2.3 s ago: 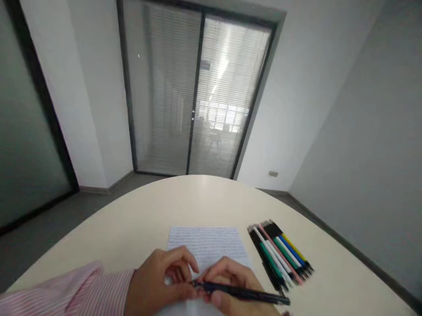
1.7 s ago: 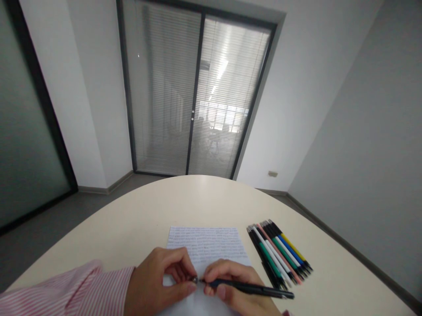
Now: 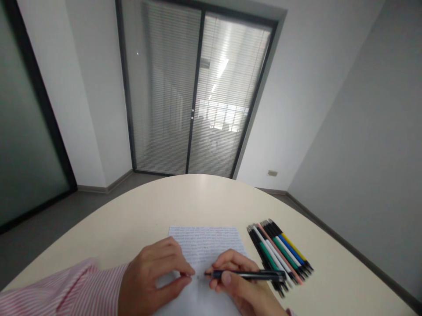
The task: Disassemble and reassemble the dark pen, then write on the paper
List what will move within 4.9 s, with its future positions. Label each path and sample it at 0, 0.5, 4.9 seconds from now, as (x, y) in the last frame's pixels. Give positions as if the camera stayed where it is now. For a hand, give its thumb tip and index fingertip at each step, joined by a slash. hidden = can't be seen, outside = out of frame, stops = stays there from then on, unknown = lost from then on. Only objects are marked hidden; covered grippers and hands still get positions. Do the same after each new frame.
dark pen barrel: (248, 276) (253, 265) (219, 271)
small pen spring: (194, 276) (194, 273) (188, 267)
pen ink refill: (208, 274) (216, 256) hidden
left hand: (187, 272)/(193, 279) (198, 272)/(187, 282) unknown
right hand: (223, 275)/(217, 268) (228, 255)/(226, 256) (216, 284)/(215, 287)

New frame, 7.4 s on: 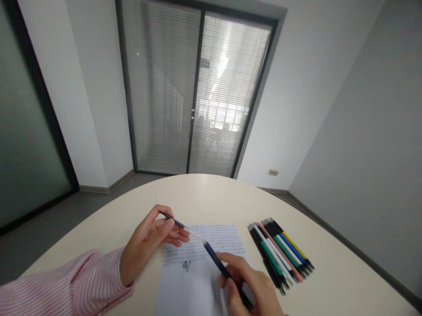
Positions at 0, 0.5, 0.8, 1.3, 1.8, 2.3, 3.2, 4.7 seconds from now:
dark pen barrel: (228, 276) (235, 261) (224, 280) (223, 278) (223, 279) (223, 279) (222, 279) (219, 282)
pen ink refill: (182, 226) (185, 230) (184, 249) (194, 257) (194, 257) (194, 257) hidden hidden
left hand: (178, 218)/(172, 219) (178, 229)/(172, 234) (177, 228)/(166, 249) (187, 253)/(183, 254) (185, 262)/(193, 259) (189, 269)/(194, 279) (190, 254)/(185, 248) (187, 262)/(188, 263)
right hand: (233, 282)/(218, 260) (237, 264)/(225, 250) (224, 281)/(213, 270) (220, 283)/(210, 272) (221, 280)/(211, 270) (220, 282)/(210, 270) (219, 281)/(209, 272) (216, 288)/(205, 275)

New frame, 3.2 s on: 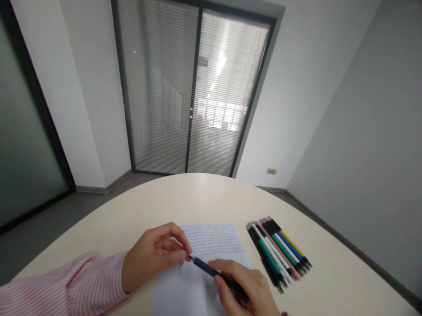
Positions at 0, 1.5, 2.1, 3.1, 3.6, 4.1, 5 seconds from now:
dark pen barrel: (221, 277) (218, 281) (218, 266) (219, 265) (218, 266) (215, 269) (214, 267)
small pen spring: hidden (189, 263) (189, 253) hidden hidden hidden hidden
left hand: (189, 253)/(184, 247) (186, 261)/(187, 262) (186, 259)/(189, 255) (187, 262)/(186, 256) (185, 262)/(186, 258) (185, 269)/(185, 267) (187, 265)/(185, 265)
right hand: (218, 280)/(208, 271) (215, 287)/(204, 274) (218, 273)/(211, 266) (217, 269)/(211, 264) (217, 270)/(211, 265) stops

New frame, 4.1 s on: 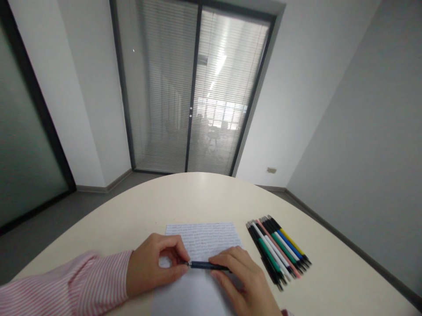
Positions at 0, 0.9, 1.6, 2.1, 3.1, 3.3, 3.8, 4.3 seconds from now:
dark pen barrel: (216, 267) (214, 265) (214, 272) (214, 269) (212, 262) (212, 259) (220, 256) (232, 237)
pen tip cone: (187, 263) (187, 259) (186, 259) (186, 260) (186, 252) (185, 250) (200, 258) (219, 268)
left hand: (185, 267)/(186, 265) (187, 263)/(186, 263) (188, 265)/(186, 265) (188, 263)/(187, 264) (185, 254)/(185, 255) (187, 250)/(185, 253) (191, 260)/(187, 259) outside
right hand: (217, 271)/(209, 267) (219, 270)/(213, 264) (216, 266)/(216, 280) (215, 273)/(211, 273) (218, 267)/(214, 269) (218, 268)/(216, 261) (227, 251)/(224, 252) (245, 204)/(244, 231)

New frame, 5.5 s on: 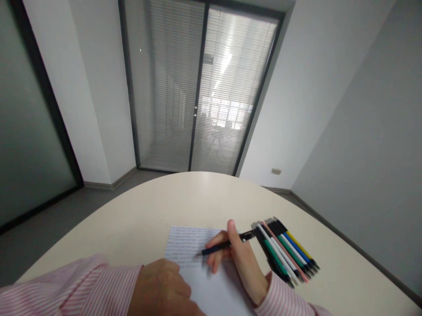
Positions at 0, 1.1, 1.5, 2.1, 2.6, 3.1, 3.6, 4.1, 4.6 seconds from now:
dark pen barrel: (228, 244) (233, 250) (233, 251) (232, 251) (245, 251) (239, 257) (255, 254) (309, 238) (297, 234)
pen tip cone: (198, 255) hidden hidden hidden hidden (227, 294) (247, 296) (292, 268) hidden
right hand: (225, 222)/(209, 247) (206, 249)/(217, 263) (209, 250)/(218, 263) (211, 250)/(220, 262) (226, 225)/(212, 238) (249, 214)/(252, 254) (269, 216)/(256, 238) (321, 214)/(303, 219) (305, 241)/(308, 246)

